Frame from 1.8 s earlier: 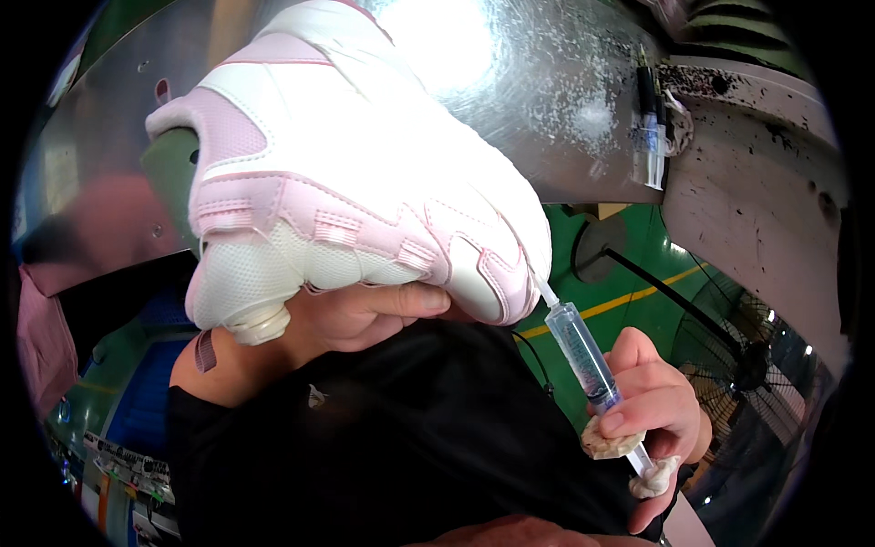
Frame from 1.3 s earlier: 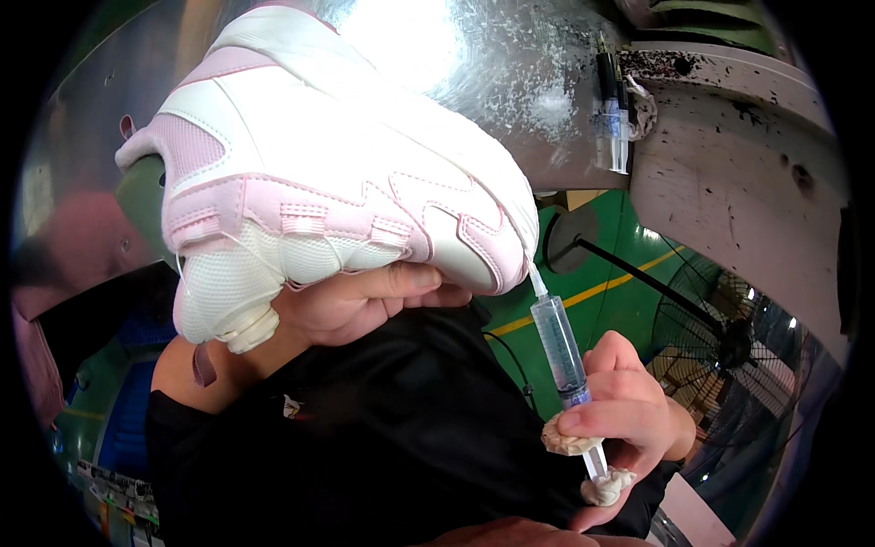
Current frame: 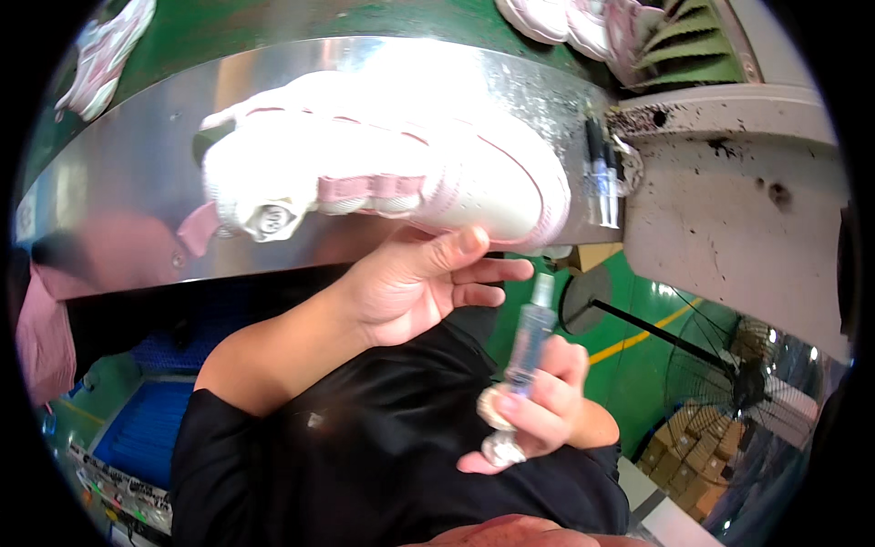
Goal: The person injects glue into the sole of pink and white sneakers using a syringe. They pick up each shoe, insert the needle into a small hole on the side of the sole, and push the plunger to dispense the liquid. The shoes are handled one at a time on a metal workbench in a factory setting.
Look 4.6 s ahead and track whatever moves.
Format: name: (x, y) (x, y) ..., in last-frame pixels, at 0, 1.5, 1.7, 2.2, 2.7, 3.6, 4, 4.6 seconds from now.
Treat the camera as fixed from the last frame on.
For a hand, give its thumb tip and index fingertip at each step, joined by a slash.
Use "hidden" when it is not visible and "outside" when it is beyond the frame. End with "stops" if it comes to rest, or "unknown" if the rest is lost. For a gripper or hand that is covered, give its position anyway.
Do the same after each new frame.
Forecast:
pink and white sneaker with blue tag: (105, 57) (120, 42) (120, 41) (244, 146) (292, 143) (94, 159) (141, 147) (243, 147)
clear glue syringe with padded plunger: (521, 369) (516, 183) (511, 180) (531, 230) (550, 260) (467, 163) (489, 153) (483, 202)
left hand: (462, 226)/(507, 217) (127, 51)/(105, 40) (113, 48)/(101, 35) (157, 209)/(138, 121) (260, 27)/outside (222, 178)/(267, 29) (218, 156)/(266, 28) (216, 119)/(243, 18)
right hand: (464, 453)/(495, 401) (456, 254)/(512, 182) (453, 256)/(505, 183) (485, 321)/(530, 234) (541, 376)/(550, 252) (758, 358)/(539, 162) (748, 354)/(566, 152) (679, 362)/(519, 212)

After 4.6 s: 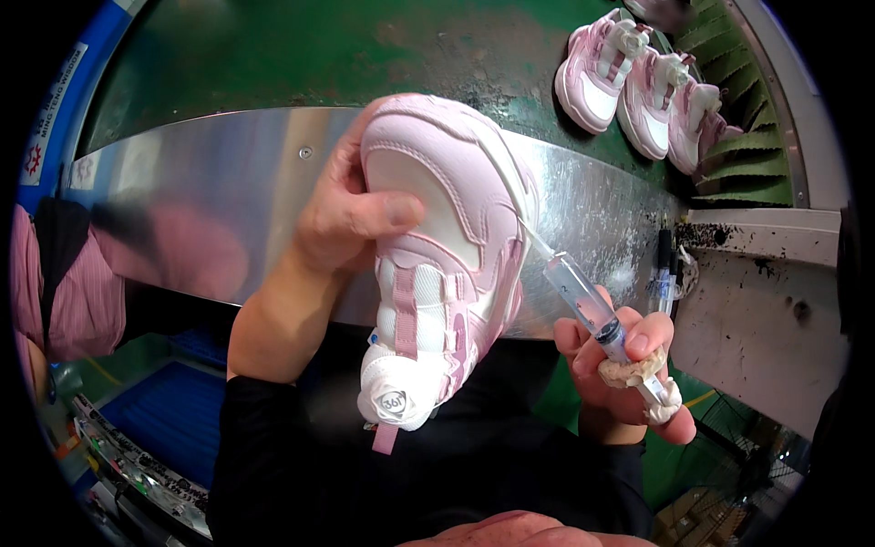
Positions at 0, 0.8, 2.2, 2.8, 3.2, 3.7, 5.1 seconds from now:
pink and white sneaker with blue tag: (444, 253) (433, 254) (419, 261) (417, 261) (388, 249) (357, 255) (396, 298)
clear glue syringe with padded plunger: (606, 331) (567, 364) (559, 375) (553, 373) (540, 367) (516, 341) (547, 434)
left hand: (412, 212)/(427, 101) (362, 146)/(408, 130) (371, 117)/(419, 111) (368, 114)/(417, 110) (328, 119)/(370, 126) (301, 319)/(288, 228) (427, 400)/(454, 363)
right hand: (697, 442)/(632, 350) (651, 447)/(581, 377) (636, 444)/(586, 386) (623, 452)/(566, 385) (600, 455)/(554, 383) (555, 443)/(524, 352) (600, 527)/(551, 452)

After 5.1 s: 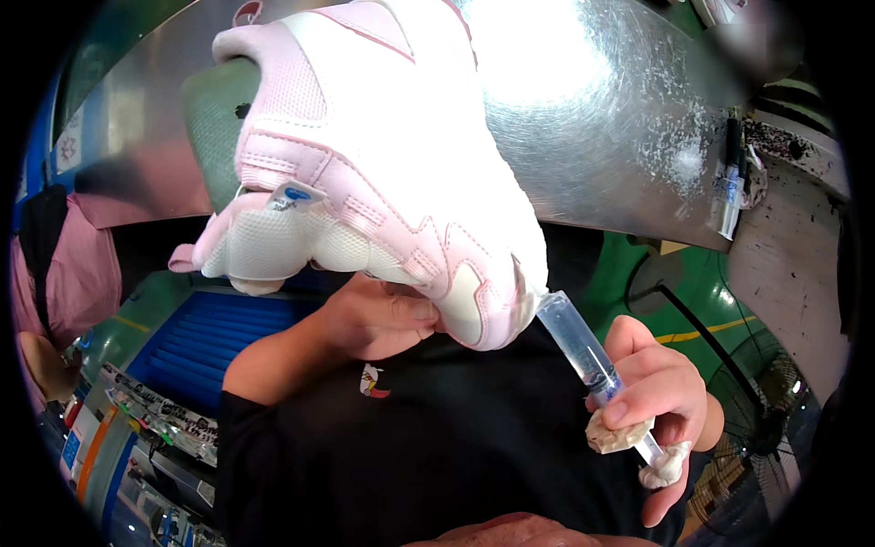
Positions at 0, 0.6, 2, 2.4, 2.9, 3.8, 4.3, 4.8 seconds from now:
pink and white sneaker with blue tag: (383, 171) (450, 180) (470, 137) (402, 208) (404, 207) (432, 206) outside hidden
clear glue syringe with padded plunger: (599, 380) (643, 413) (640, 384) (671, 333) (606, 356) (683, 232) (673, 152) (650, 169)
left hand: (432, 313)/(470, 259) (512, 285)/(554, 256) (570, 236)/(613, 212) (451, 301)/(493, 253) (465, 303)/(504, 255) (467, 286)/(501, 237) (396, 91)/(420, 38) (416, 238)/(426, 228)
right hand: (642, 522)/(604, 415) outside/(632, 447) (539, 452)/(604, 421) (575, 488)/(691, 382) (527, 476)/(591, 408) (653, 354)/(686, 214) (603, 221)/(670, 155) (605, 210)/(664, 146)

